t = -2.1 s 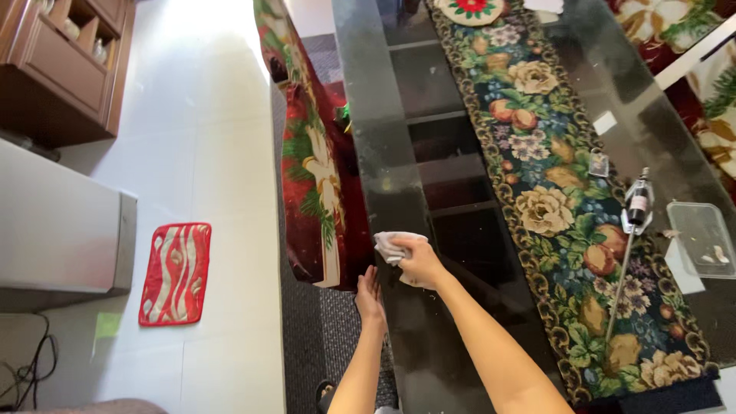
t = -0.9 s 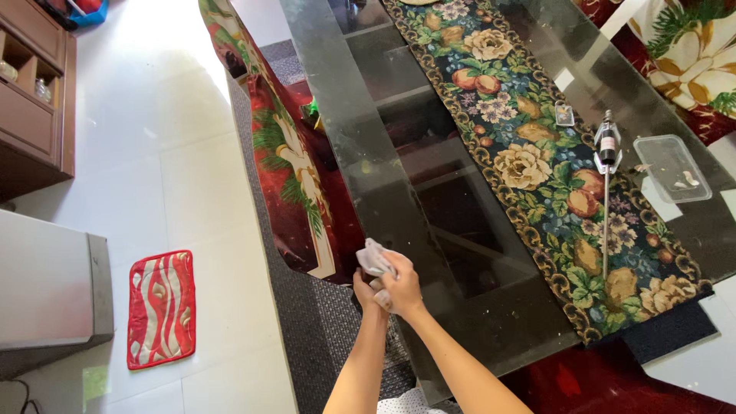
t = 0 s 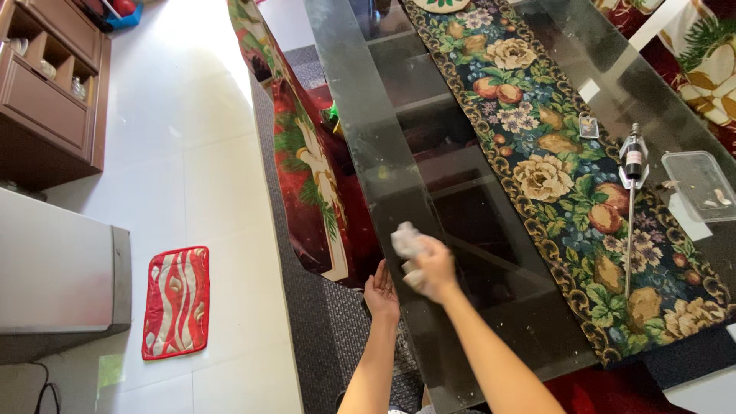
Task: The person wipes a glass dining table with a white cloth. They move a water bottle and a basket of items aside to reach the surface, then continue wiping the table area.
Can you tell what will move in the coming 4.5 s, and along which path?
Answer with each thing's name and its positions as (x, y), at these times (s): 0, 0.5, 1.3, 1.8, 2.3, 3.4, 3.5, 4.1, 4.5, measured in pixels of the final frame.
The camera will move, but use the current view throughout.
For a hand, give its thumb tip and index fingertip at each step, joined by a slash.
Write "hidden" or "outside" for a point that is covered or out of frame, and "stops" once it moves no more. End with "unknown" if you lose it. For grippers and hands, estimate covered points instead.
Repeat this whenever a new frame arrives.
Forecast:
white cleaning cloth: (408, 247) (426, 244) (421, 274) (451, 251) (431, 245) (542, 308) (519, 317) (552, 315) (431, 353)
left hand: (371, 276)/(384, 260) (369, 281)/(383, 266) (371, 280)/(385, 266) (371, 280)/(384, 266) (371, 284)/(385, 268) (375, 322)/(393, 308) (376, 325)/(393, 310) (379, 338)/(392, 318) (387, 338)/(401, 324)
right hand: (417, 257)/(414, 242) (419, 251)/(421, 242) (401, 273)/(402, 266) (449, 256)/(451, 249) (433, 252)/(430, 242) (523, 321)/(534, 295) (500, 327)/(503, 298) (543, 331)/(548, 305) (426, 372)/(421, 341)

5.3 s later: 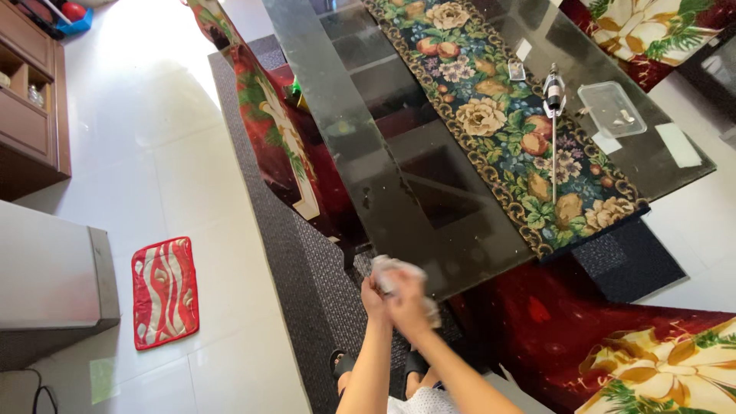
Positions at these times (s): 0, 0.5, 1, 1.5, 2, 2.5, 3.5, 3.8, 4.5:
white cleaning cloth: (398, 279) (465, 251) (452, 266) (412, 285) (411, 285) (399, 305) (492, 224) (420, 235) (406, 235)
left hand: (365, 278)/(379, 265) (363, 282)/(375, 266) (374, 295)/(390, 284) (373, 301)/(389, 291) (367, 301)/(386, 290) (359, 300)/(378, 288) (384, 254)/(403, 242) (354, 258)/(370, 245) (355, 264)/(368, 250)
right hand: (398, 291)/(397, 270) (461, 265)/(474, 245) (449, 283)/(453, 262) (423, 303)/(426, 285) (425, 298)/(436, 275) (408, 302)/(416, 278) (483, 236)/(486, 226) (418, 246)/(423, 226) (403, 248)/(405, 229)

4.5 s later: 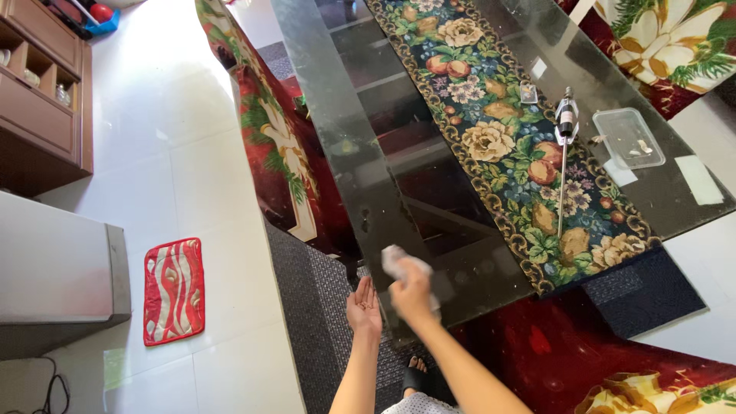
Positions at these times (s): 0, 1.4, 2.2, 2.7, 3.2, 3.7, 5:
white cleaning cloth: (403, 268) (429, 212) (397, 203) (398, 196) (397, 191) (360, 221) (394, 197)
left hand: (351, 294)/(365, 278) (326, 241)/(340, 229) (328, 230)/(344, 222) (331, 217)/(346, 205) (325, 222)/(340, 208) (327, 234)/(341, 222) (324, 228)/(339, 214)
right hand: (399, 282)/(402, 261) (417, 218)/(423, 198) (381, 207)/(386, 191) (373, 199)/(372, 194) (373, 191)/(372, 186) (359, 219)/(355, 210) (392, 197)/(400, 186)

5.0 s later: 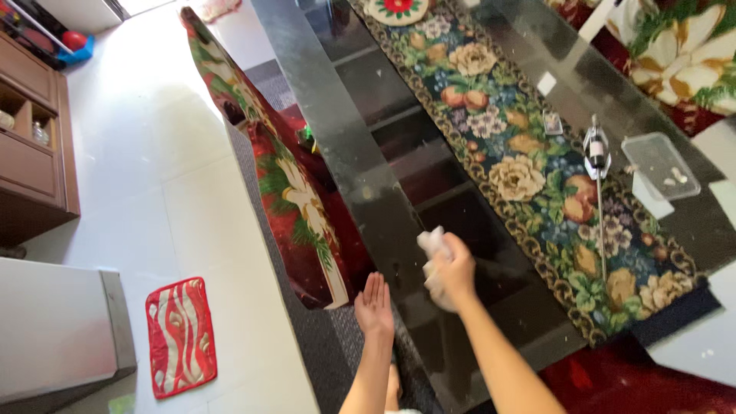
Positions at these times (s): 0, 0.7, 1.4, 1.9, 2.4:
white cleaning cloth: (436, 253) (494, 234) (400, 222) (383, 275) (507, 326)
left hand: (359, 291)/(373, 273) (406, 238)/(425, 228) (346, 262)/(355, 246) (355, 274)/(365, 261) (450, 285)/(470, 272)
right hand: (435, 255)/(440, 240) (476, 235)/(497, 221) (395, 233)/(390, 216) (391, 266)/(379, 260) (532, 321)/(519, 313)

